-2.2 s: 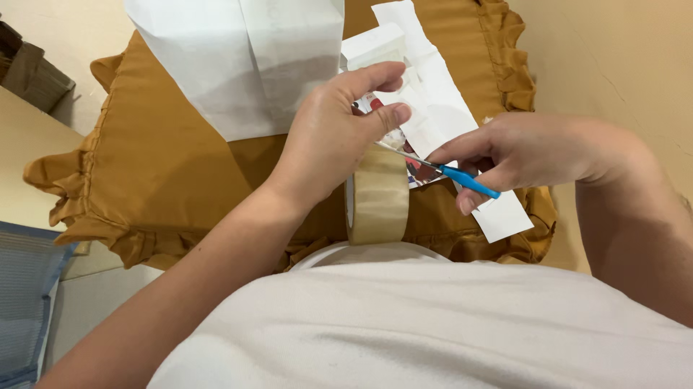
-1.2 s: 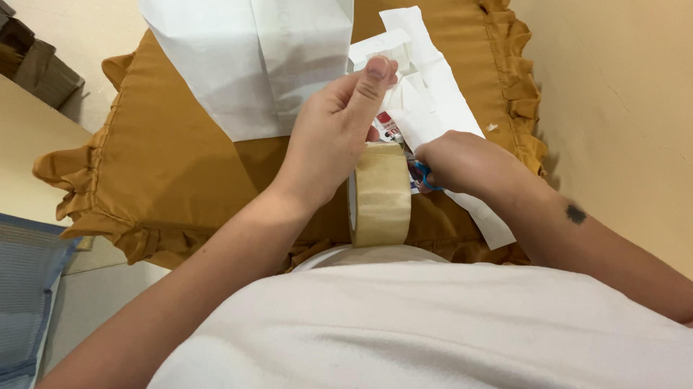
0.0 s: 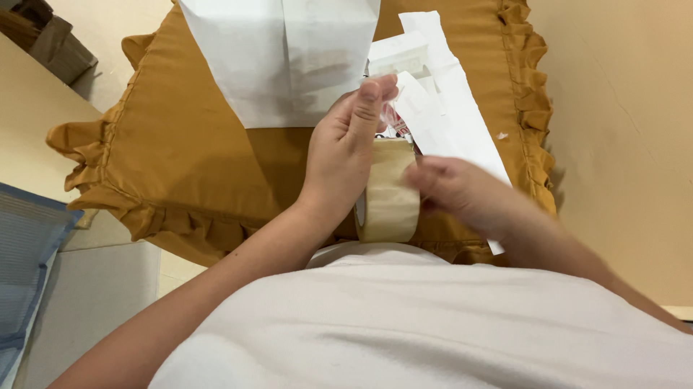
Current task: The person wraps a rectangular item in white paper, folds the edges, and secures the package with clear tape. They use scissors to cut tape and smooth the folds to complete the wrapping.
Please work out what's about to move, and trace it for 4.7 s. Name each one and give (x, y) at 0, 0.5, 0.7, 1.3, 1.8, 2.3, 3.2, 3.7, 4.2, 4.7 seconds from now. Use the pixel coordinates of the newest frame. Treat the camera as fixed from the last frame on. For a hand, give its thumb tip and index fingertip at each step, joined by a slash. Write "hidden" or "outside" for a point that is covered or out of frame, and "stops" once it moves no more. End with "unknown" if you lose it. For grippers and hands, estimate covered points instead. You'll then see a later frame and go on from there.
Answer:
blue-handled scissors: (440, 173) (456, 185) stops
roll of clear packing tape: (389, 191) (387, 164) (388, 169) (396, 183) stops
cut piece of clear tape: (383, 92) (324, 56) (332, 61) (369, 80) (371, 94) (334, 70) (383, 101) (367, 77) (372, 62) (350, 45)
left hand: (368, 87)/(397, 84) (285, 36)/(344, 42) (289, 47)/(350, 45) (348, 78)/(366, 55) (358, 88)/(362, 57) (312, 77)/(358, 64) (380, 118)/(368, 64) (269, 45)/(358, 69) (289, 42)/(369, 59) (354, 64)/(339, 28)
right hand: (409, 162)/(397, 187) (359, 203)/(376, 186) (359, 206)/(377, 187) (388, 99)/(382, 95) (386, 108)/(375, 105) (398, 102)/(392, 106) (386, 99)/(384, 107) (390, 102)/(385, 85) (416, 92)/(424, 49) (408, 96)/(393, 81)

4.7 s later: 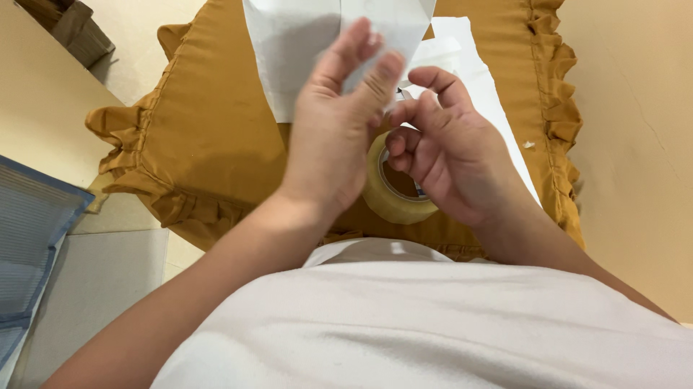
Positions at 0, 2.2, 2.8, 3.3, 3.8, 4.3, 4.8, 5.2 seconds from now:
package wrapped in white calendar paper: (323, 50) (323, 50) (323, 50) (323, 50) (323, 50) (368, 40) (364, 39) (362, 38)
cut piece of clear tape: (377, 45) outside outside outside outside (369, 1) (366, 20) (364, 38)
left hand: (382, 64)/(365, 28) outside outside outside outside (372, 9)/outside (352, 25)/outside (348, 40)/outside
right hand: (434, 97)/(417, 82) outside outside outside outside outside outside (444, 15)/(397, 18)

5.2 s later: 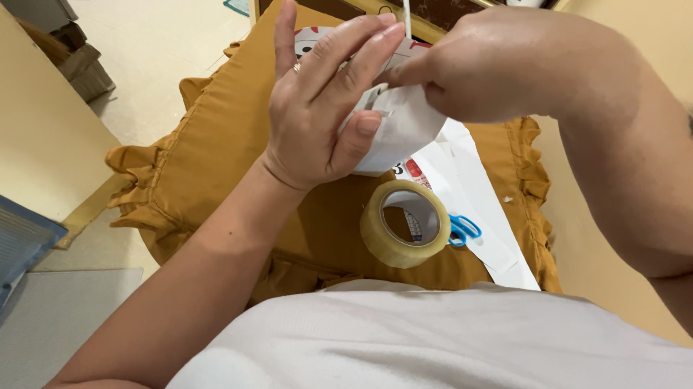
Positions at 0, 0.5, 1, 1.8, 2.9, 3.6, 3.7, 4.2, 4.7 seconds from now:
package wrapped in white calendar paper: (377, 108) (378, 109) (384, 106) (385, 121) (382, 123) (381, 111) (379, 109) (365, 99) (358, 96)
cut piece of clear tape: (379, 108) (389, 124) (400, 133) (445, 148) (453, 160) (447, 140) (447, 139) hidden hidden
left hand: (368, 110)/(392, 32) (370, 118)/(395, 41) (381, 128)/(403, 56) (431, 151)/(424, 39) (430, 155)/(403, 52) (427, 142)/(408, 38) (424, 138)/(401, 45) (320, 66)/outside (337, 124)/(284, 12)
right hand: (438, 91)/(402, 90) (405, 122)/(405, 109) (410, 136)/(425, 124) (436, 136)/(432, 123) (423, 160)/(424, 147) (419, 149)/(423, 144) (425, 141)/(426, 137) (396, 102)/(428, 103) (394, 72)/(411, 77)

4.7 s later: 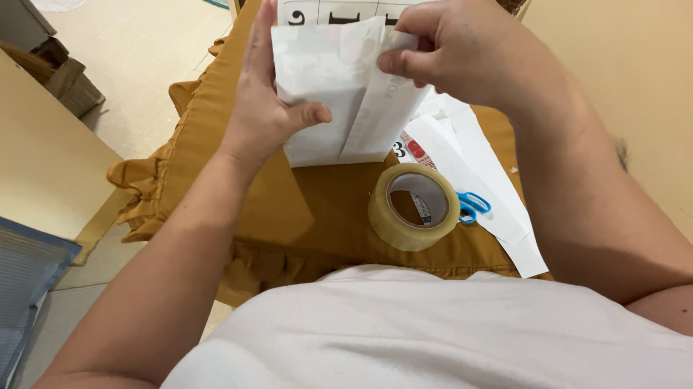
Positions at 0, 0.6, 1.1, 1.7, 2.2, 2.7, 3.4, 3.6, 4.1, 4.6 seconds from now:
cut piece of clear tape: hidden (330, 62) (316, 61) (305, 54) hidden hidden hidden hidden hidden hidden
left hand: (330, 118)/(266, 6) (309, 60)/outside (297, 58)/(261, 3) (288, 52)/outside (289, 60)/(259, 1) (286, 45)/outside (388, 73)/outside (388, 83)/outside (371, 80)/outside (387, 71)/outside
right hand: (384, 60)/(402, 63) (383, 96)/(375, 80) (350, 125)/(346, 73) (329, 131)/(330, 61) (331, 109)/(326, 64) (331, 118)/(317, 63) (346, 98)/(345, 66) (354, 101)/(346, 65) (355, 98)/(354, 68) (442, 38)/(456, 22)

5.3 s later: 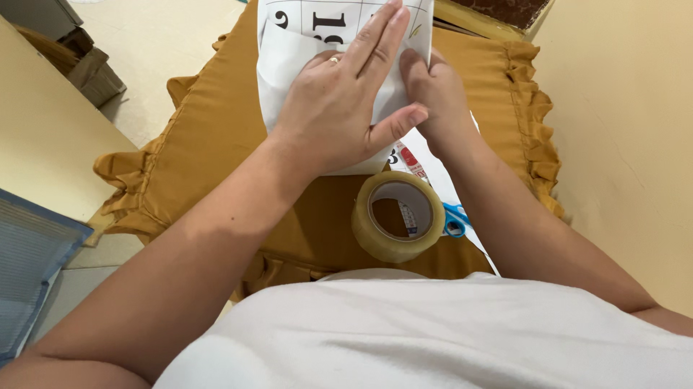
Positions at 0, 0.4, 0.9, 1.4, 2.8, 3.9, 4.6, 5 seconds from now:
package wrapped in white calendar paper: (341, 86) (339, 86) (336, 88) (340, 87) (359, 87) (361, 89) (361, 89) (354, 89)
left hand: (425, 111)/(395, 9) (424, 91)/outside (419, 90)/outside (425, 97)/outside (239, 13)/outside (235, 5)/outside outside (242, 0)/(311, 7)
right hand: (410, 52)/(394, 59) (408, 72)/(409, 38) (405, 63)/(401, 34) (404, 52)/(396, 33) (315, 98)/(303, 66) (305, 101)/(307, 56) (308, 107)/(302, 81) (308, 110)/(304, 79)

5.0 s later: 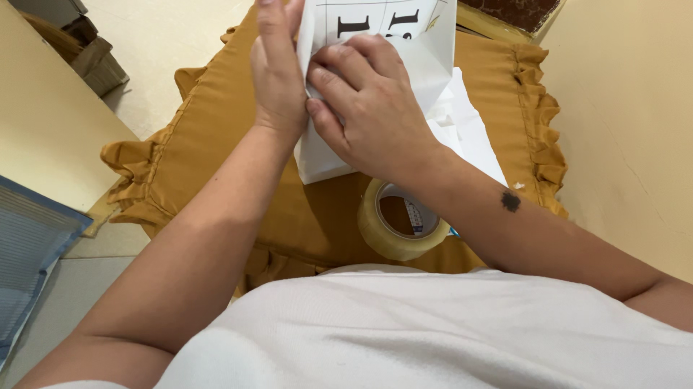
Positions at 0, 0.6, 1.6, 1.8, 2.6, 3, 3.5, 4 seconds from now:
package wrapped in white calendar paper: (365, 86) (365, 89) (364, 88) (363, 88) (366, 90) (378, 76) (374, 86) (368, 84)
left hand: outside/(323, 3) outside/(316, 49) outside/(315, 40) outside/(316, 39) outside (371, 83)/(343, 5) (429, 103)/(393, 0) (427, 98)/outside
right hand: (318, 106)/(315, 75) (321, 98)/(311, 77) (313, 128)/(311, 70) (314, 126)/(314, 69) (314, 120)/(319, 74) (337, 82)/(340, 26) (401, 67)/(382, 49) (404, 79)/(388, 56)

